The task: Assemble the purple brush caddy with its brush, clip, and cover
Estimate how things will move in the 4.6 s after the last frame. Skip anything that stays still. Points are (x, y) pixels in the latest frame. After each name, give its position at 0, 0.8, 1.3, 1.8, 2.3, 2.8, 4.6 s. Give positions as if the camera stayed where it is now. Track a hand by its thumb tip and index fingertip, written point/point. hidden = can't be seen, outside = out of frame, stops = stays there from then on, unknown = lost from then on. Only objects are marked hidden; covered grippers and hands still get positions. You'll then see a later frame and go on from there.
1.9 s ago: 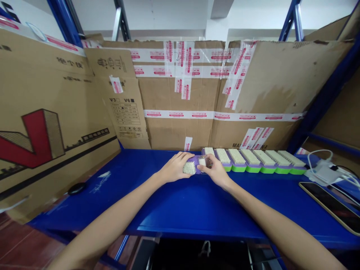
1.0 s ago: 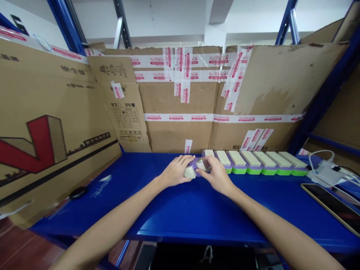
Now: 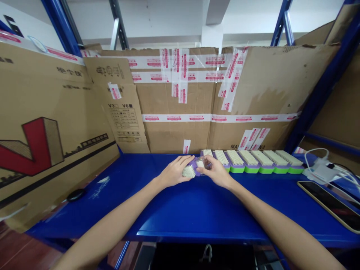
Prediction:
purple brush caddy with white bristles: (192, 168) (192, 168) (193, 168) (190, 167) (192, 169) (191, 170) (189, 159)
left hand: (191, 176)/(196, 157) (191, 176)/(195, 158) (193, 176)/(196, 157) (192, 172)/(192, 155) (194, 174)/(192, 156) (195, 174)/(192, 156) (192, 170)/(188, 149)
right hand: (196, 169)/(199, 164) (196, 168)/(200, 164) (198, 160)/(204, 164) (193, 168)/(200, 155) (193, 169)/(198, 153) (195, 169)/(196, 160) (203, 155)/(201, 158)

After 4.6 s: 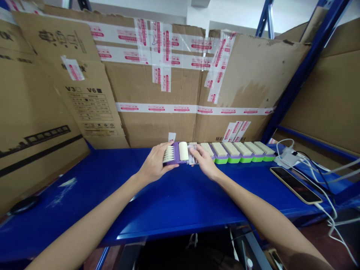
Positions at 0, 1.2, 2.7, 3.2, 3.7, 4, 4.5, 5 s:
purple brush caddy with white bristles: (174, 153) (175, 155) (179, 163) stops
left hand: (178, 164)/(173, 142) (176, 164)/(175, 146) (181, 169)/(182, 154) (182, 169)/(183, 152) (183, 169)/(183, 153) (183, 169)/(184, 153) (184, 169)/(185, 152) (184, 169)/(183, 154)
right hand: (189, 148)/(186, 152) (190, 149)/(191, 148) (185, 155)/(189, 154) (187, 154)/(188, 154) stops

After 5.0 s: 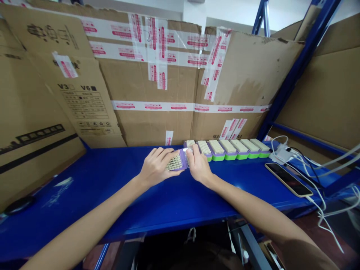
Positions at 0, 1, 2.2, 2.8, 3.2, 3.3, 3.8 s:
clear plastic cover: (188, 155) (187, 151) (176, 150) stops
left hand: (182, 166)/(180, 152) (179, 163)/(175, 147) (172, 155)/(174, 146) (172, 159)/(173, 145) (177, 170)/(172, 144) stops
right hand: (186, 150)/(187, 152) (179, 156)/(186, 142) (181, 156)/(178, 143) (181, 157)/(178, 144) (178, 161)/(178, 143) (177, 164)/(178, 143) (179, 160)/(178, 143)

